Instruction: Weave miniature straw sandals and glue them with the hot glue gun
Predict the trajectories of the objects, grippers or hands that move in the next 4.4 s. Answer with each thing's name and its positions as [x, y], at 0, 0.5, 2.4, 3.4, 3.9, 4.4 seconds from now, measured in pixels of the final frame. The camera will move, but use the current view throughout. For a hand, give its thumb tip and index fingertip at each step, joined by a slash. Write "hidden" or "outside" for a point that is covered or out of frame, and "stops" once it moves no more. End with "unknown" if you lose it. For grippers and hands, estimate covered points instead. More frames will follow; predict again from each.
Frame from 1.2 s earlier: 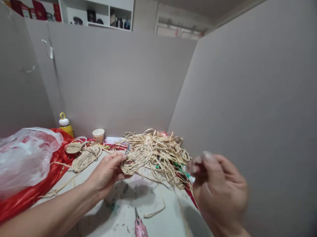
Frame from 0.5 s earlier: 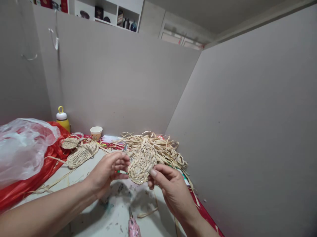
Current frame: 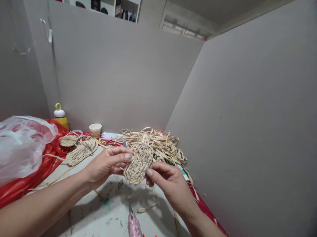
woven straw sandal sole: [139, 164] [137, 166] [132, 155] [136, 160] [137, 158] [126, 140]
pink hot glue gun: [134, 227] [134, 227] [194, 232] [174, 205] [174, 208] hidden
left hand: [133, 158]/[132, 156] [137, 164]/[132, 164] [126, 152]/[121, 149] [134, 160]/[128, 158] [134, 159]/[128, 156] [123, 144]/[117, 141]
right hand: [145, 170]/[148, 181] [143, 171]/[146, 185] [157, 230]/[149, 209] [153, 200]/[148, 201] [153, 201]/[159, 221] unknown

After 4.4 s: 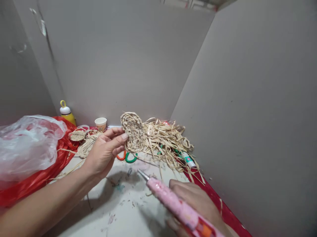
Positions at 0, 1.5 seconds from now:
woven straw sandal sole: [133, 132] [148, 161]
left hand: [130, 136]/[125, 133] [148, 160]/[141, 159]

